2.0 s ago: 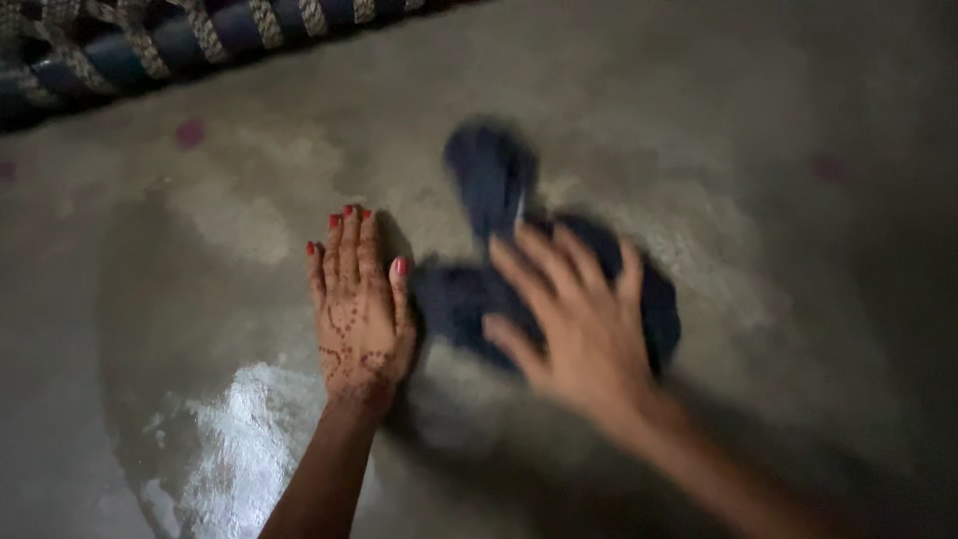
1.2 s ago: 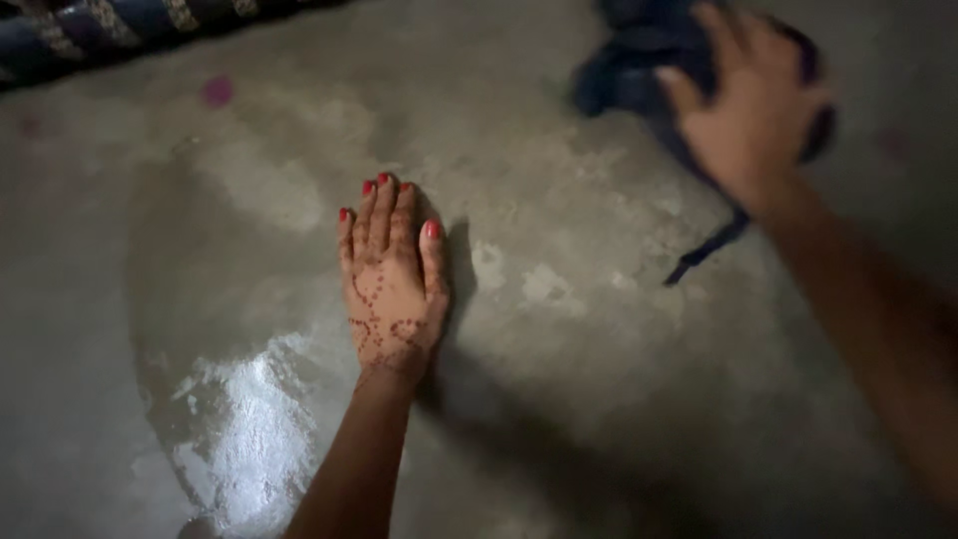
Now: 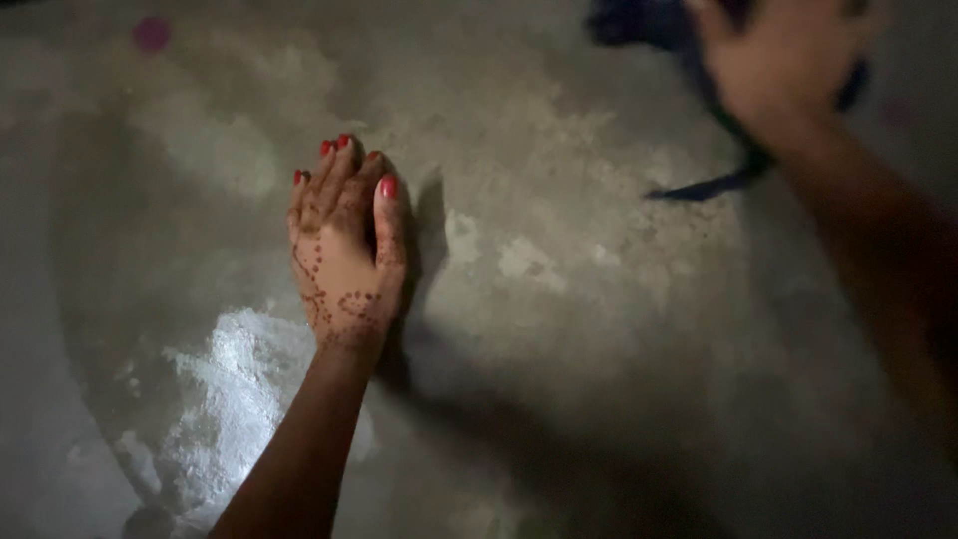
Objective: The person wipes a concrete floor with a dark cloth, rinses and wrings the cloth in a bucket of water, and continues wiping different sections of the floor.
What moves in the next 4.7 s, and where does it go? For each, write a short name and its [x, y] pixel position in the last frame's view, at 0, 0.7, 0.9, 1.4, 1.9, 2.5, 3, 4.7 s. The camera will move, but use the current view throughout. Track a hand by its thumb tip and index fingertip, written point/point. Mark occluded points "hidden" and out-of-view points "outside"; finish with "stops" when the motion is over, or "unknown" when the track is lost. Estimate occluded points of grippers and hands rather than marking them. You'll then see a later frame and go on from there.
dark navy cleaning cloth: hidden [556, 331] [546, 172] [871, 106] [577, 371] [751, 84] [709, 367] [674, 130]
left hand: [385, 184]/[376, 157] [376, 201]/[379, 160] [395, 193]/[392, 151] [425, 247]/[415, 195] [402, 236]/[392, 176] [431, 266]/[395, 199] [425, 268]/[344, 193] [451, 277]/[395, 209]

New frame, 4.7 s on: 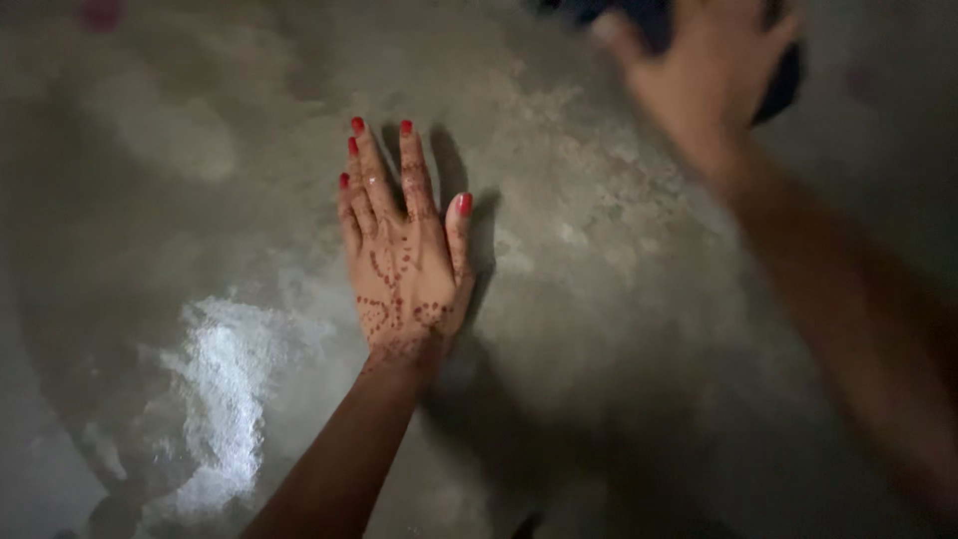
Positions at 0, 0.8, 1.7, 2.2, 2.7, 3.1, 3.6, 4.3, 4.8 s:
dark navy cleaning cloth: [689, 33] [522, 183] hidden outside [152, 488] outside outside outside outside
left hand: [461, 193]/[401, 123] [282, 30]/[364, 43] unknown
right hand: [585, 51]/outside [513, 127]/[486, 160] unknown

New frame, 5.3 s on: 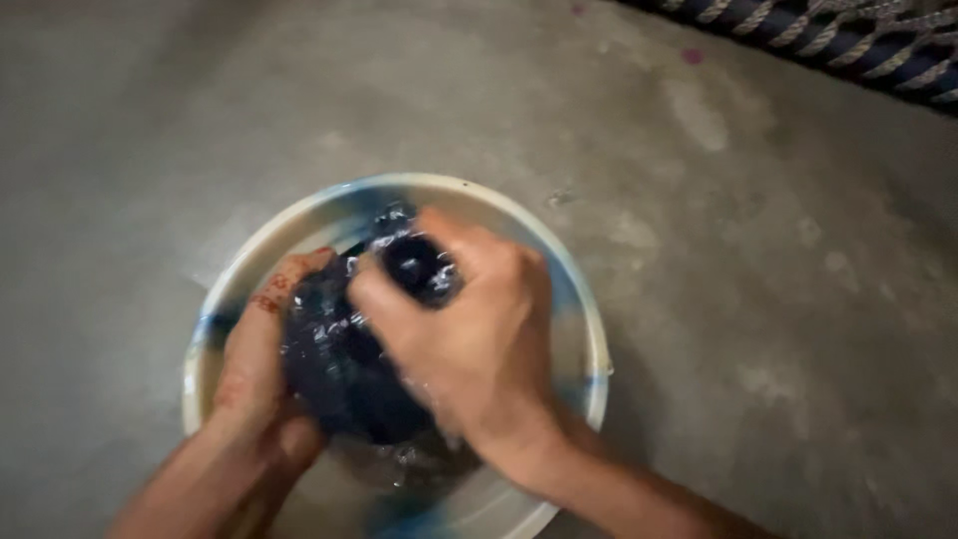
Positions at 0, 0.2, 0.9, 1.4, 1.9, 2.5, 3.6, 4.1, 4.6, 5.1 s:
dark navy cleaning cloth: [364, 337] [349, 385] [724, 124] outside [905, 416] [753, 339] [721, 363] [736, 299] [721, 338] [674, 441]
left hand: [316, 257]/[344, 260] [341, 293]/[375, 300] outside outside [910, 236]/[831, 237] [739, 370]/[714, 289] [714, 387]/[690, 308] [738, 307]/[717, 234] [718, 363]/[703, 281] [652, 470]/[672, 395]
right hand: [371, 264]/[393, 257] [329, 330]/[368, 319] [894, 37]/[812, 91] outside outside [724, 337]/[783, 279] [709, 362]/[724, 314] [735, 283]/[736, 244] [723, 332]/[732, 292] [686, 475]/[696, 427]

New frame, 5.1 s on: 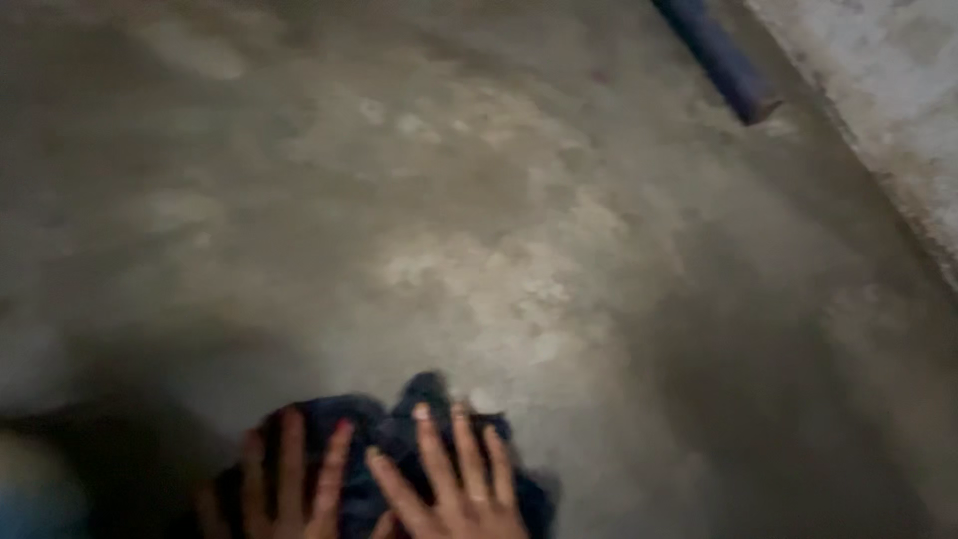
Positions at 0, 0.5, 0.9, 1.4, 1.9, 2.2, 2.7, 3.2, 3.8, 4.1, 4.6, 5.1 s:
dark navy cleaning cloth: [382, 464] [534, 322] [764, 280] [825, 403] [518, 421] [507, 438] [705, 346] [754, 405] [747, 402] [739, 406] [850, 436] [779, 331]
left hand: [387, 503]/[344, 426] [545, 323]/[492, 256] [757, 296]/[725, 232] [849, 421]/[820, 350] [501, 453]/[478, 398] [445, 447]/[456, 432] [698, 356]/[662, 289] [650, 414]/[645, 351] [559, 378]/[527, 323] [555, 380]/[521, 324] [559, 373]/[526, 315] [568, 382]/[539, 330]
right hand: [399, 497]/[377, 446] [556, 314]/[537, 274] [782, 276]/[779, 243] [819, 412]/[846, 375] [532, 450]/[538, 381] [513, 474]/[508, 422] [715, 344]/[708, 304] [686, 435]/[715, 351] [679, 430]/[705, 351] [677, 428]/[704, 358] [827, 432]/[863, 393] [712, 326]/[744, 289]

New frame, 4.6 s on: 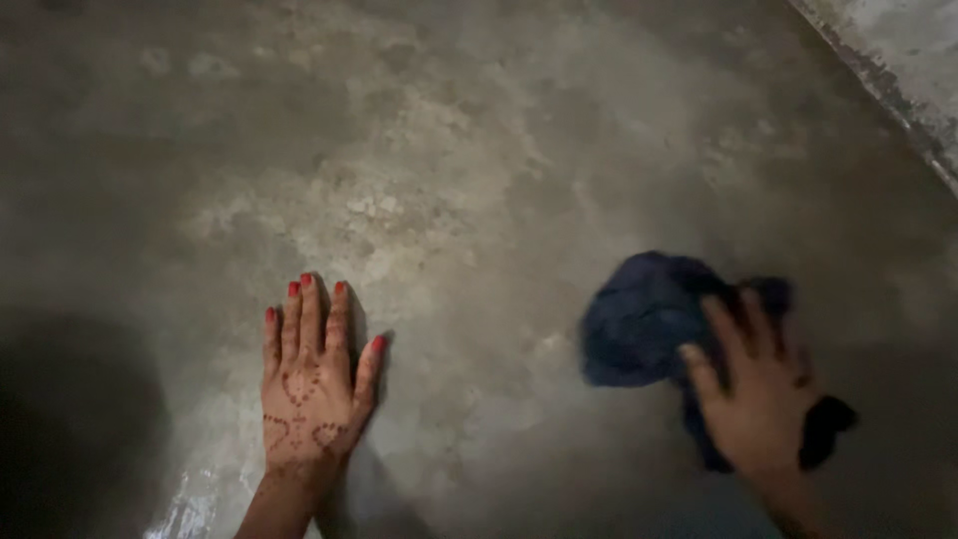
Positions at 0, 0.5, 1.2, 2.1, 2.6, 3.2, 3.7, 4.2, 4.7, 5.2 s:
dark navy cleaning cloth: [704, 347] [612, 253] [702, 303] [643, 336] [661, 204] [371, 441] [342, 182] [541, 280] [316, 378] [403, 192]
left hand: [379, 341]/[334, 285] [383, 349]/[345, 298] [280, 377]/[239, 335] [253, 398]/[221, 358] [280, 396]/[236, 353] [185, 386]/[141, 347] [192, 382]/[138, 346] [193, 383]/[132, 346] [168, 386]/[117, 350] [190, 384]/[132, 348]
right hand: [687, 347]/[722, 299] [555, 258]/[588, 212] [652, 292]/[684, 261] [609, 357]/[619, 319] [611, 190]/[638, 171] [307, 526]/[295, 469] [297, 200]/[298, 163] [492, 297]/[508, 255] [262, 425]/[242, 371] [360, 206]/[369, 166]

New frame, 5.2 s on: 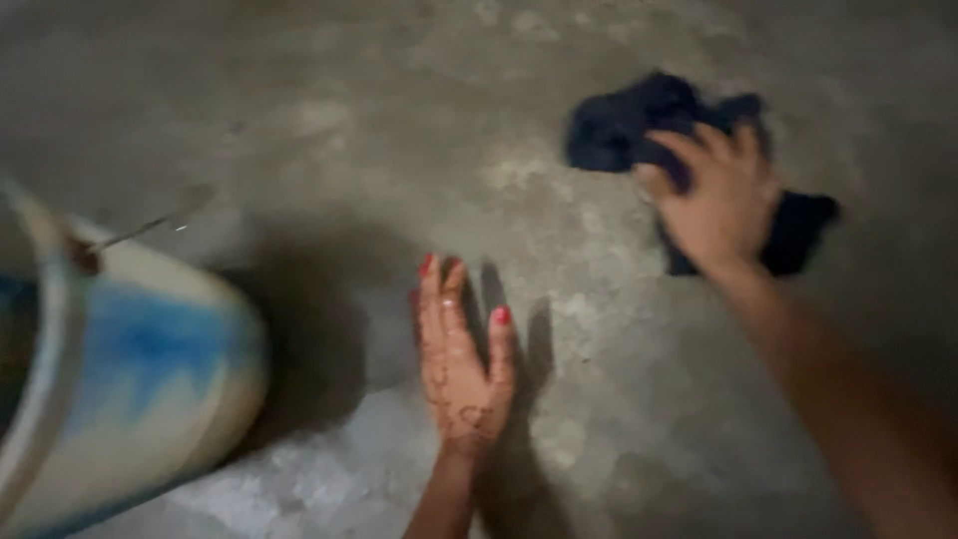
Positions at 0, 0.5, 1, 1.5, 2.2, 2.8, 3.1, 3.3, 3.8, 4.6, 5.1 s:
dark navy cleaning cloth: [696, 172] [766, 295] [472, 259] [487, 379] [628, 117] [596, 389] [519, 235] [596, 149] outside [582, 496] hidden
left hand: [498, 312]/[457, 267] [509, 307]/[464, 262] [459, 329]/[435, 291] [288, 305]/[314, 270] [457, 282]/[418, 242] [421, 278]/[397, 242] [409, 285]/[378, 249] [415, 282]/[387, 246] [408, 277]/[384, 242] [382, 355]/[387, 309] unknown
right hand: [644, 179]/[663, 139] [705, 291]/[737, 261] [455, 311]/[431, 259] [437, 436]/[423, 402] [578, 130]/[592, 89] [535, 433]/[542, 375] [472, 256]/[473, 218] [552, 160]/[562, 122] [895, 295]/[933, 279] [611, 442]/[537, 464] unknown

